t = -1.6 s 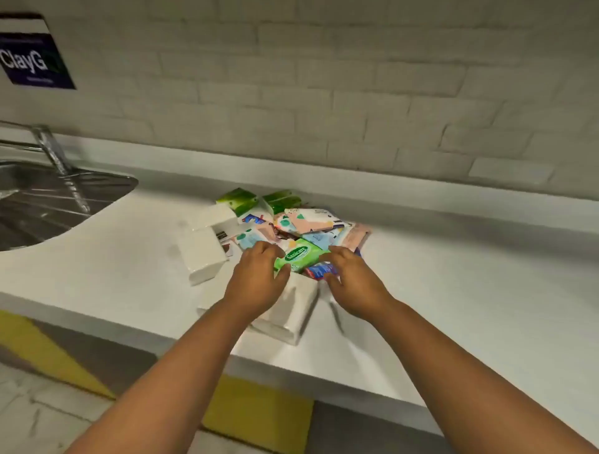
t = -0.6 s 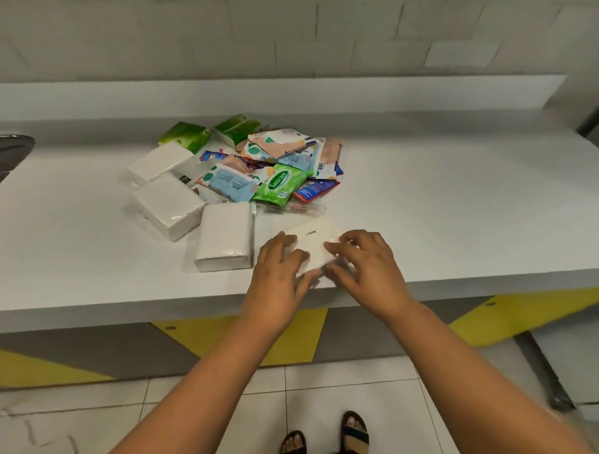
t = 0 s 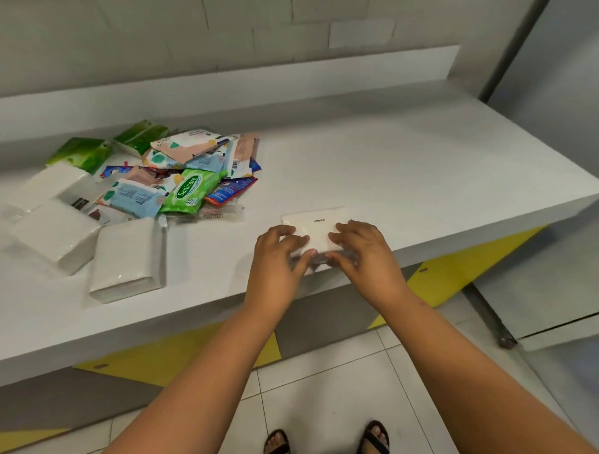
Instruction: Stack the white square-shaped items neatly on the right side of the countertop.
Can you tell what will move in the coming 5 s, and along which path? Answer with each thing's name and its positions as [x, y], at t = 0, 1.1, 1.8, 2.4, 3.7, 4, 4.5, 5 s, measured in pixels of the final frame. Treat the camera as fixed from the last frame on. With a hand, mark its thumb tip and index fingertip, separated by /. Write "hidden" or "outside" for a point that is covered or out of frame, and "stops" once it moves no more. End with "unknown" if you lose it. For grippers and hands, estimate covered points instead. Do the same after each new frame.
white wrapped tissue pack: [317, 233] [436, 182] [448, 133] [451, 106] [428, 80] stops
left hand: [311, 250]/[306, 239] [435, 191]/[426, 184] [447, 136]/[440, 133] [453, 109]/[446, 106] [439, 77]/[419, 70] [440, 71]/[419, 65] [406, 94]/[389, 89] [288, 166]/[269, 161]
right hand: [330, 255]/[332, 238] [454, 197]/[449, 185] [462, 144]/[459, 133] [468, 112]/[468, 105] [447, 81]/[447, 75] [445, 77]/[445, 66] [408, 107]/[403, 99] [303, 170]/[296, 156]

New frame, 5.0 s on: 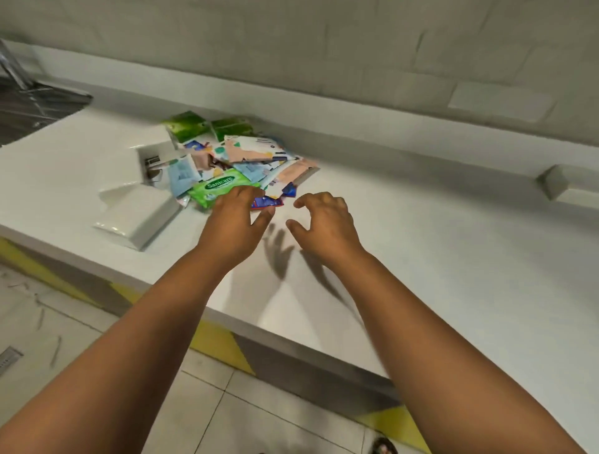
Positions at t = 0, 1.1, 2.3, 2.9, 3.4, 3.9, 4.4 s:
white wrapped tissue pack: [139, 215] [112, 198] [128, 243] [251, 298] [366, 354] [482, 347] [565, 303]
left hand: [271, 206]/[263, 193] [140, 225]/[126, 207] [152, 267]/[168, 246] [264, 296]/[274, 284] [356, 324]/[360, 315] [447, 320]/[429, 274] [523, 297]/[509, 273]
right hand: [288, 217]/[295, 200] [147, 219]/[137, 201] [182, 278]/[196, 260] [289, 319]/[304, 303] [383, 360]/[394, 342] [492, 351]/[516, 345] [572, 326]/[573, 331]

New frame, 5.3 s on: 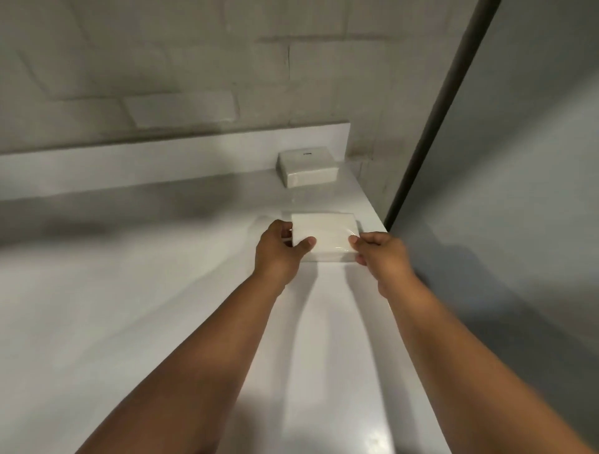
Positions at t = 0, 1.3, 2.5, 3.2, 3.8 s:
white wrapped tissue pack: [325, 236] [320, 190] stops
left hand: [314, 237]/[297, 230] [315, 189]/[297, 186] outside outside outside
right hand: [349, 235]/[355, 237] [342, 181]/[348, 183] outside outside outside

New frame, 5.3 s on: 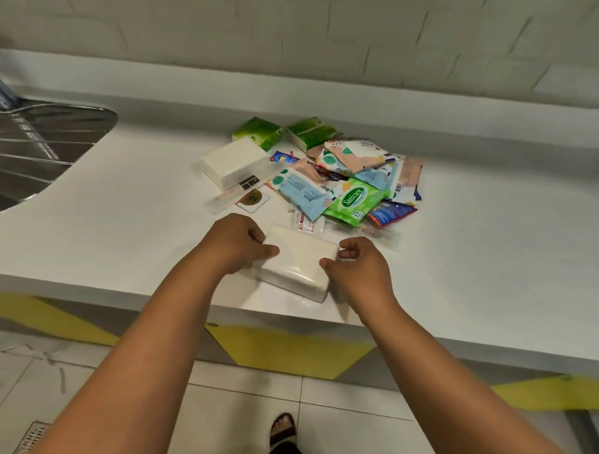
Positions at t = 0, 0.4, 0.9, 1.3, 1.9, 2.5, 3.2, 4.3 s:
white wrapped tissue pack: [297, 262] [374, 291] [486, 312] [553, 317] outside outside outside outside
left hand: [281, 249]/[264, 243] [369, 291]/[344, 286] [495, 321]/[463, 303] [574, 322]/[533, 302] outside outside outside outside
right hand: [323, 257]/[339, 244] [403, 296]/[423, 273] [545, 332]/[553, 321] outside outside outside outside outside

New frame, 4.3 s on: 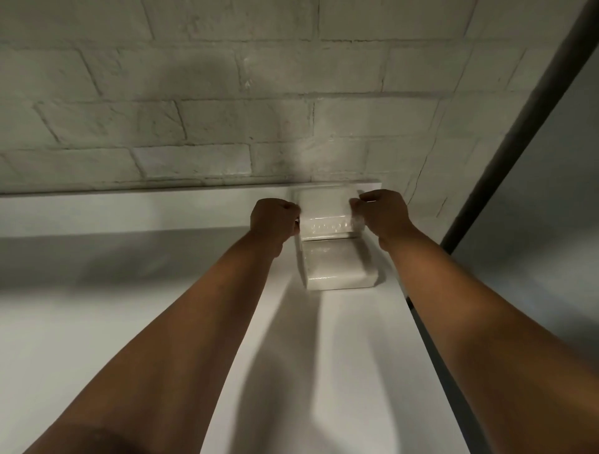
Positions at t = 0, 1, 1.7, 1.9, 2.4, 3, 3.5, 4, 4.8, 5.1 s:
left hand: [297, 211]/[301, 215] [220, 237]/[215, 244] outside outside outside outside outside outside outside outside
right hand: [352, 198]/[356, 197] [276, 229]/[292, 212] outside outside outside outside outside outside outside outside

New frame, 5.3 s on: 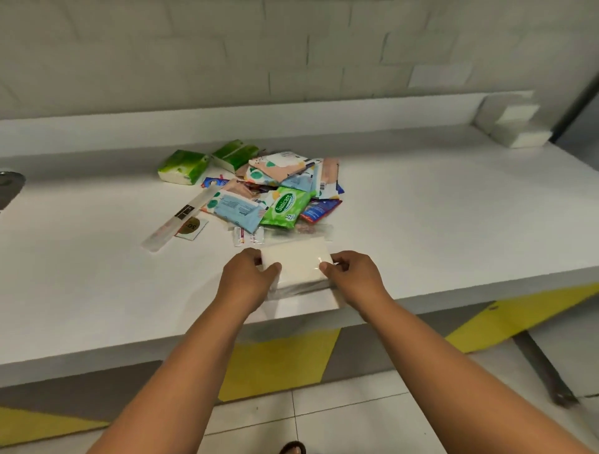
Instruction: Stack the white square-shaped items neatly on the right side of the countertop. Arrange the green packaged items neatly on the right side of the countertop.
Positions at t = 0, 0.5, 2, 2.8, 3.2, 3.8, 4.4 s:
white wrapped tissue pack: [297, 266] [369, 252] [556, 203] [559, 164] [571, 132] [550, 116] [562, 109]
left hand: [278, 260]/[264, 253] [353, 244]/[344, 239] [545, 193]/[527, 183] [554, 157]/[532, 152] [562, 128]/[554, 126] [536, 114]/[530, 116] [537, 102]/[510, 109]
right hand: [323, 261]/[328, 262] [399, 251]/[405, 251] [585, 203]/[587, 208] [587, 161]/[580, 166] [586, 131]/[588, 136] [567, 110]/[562, 122] [574, 92]/[571, 90]

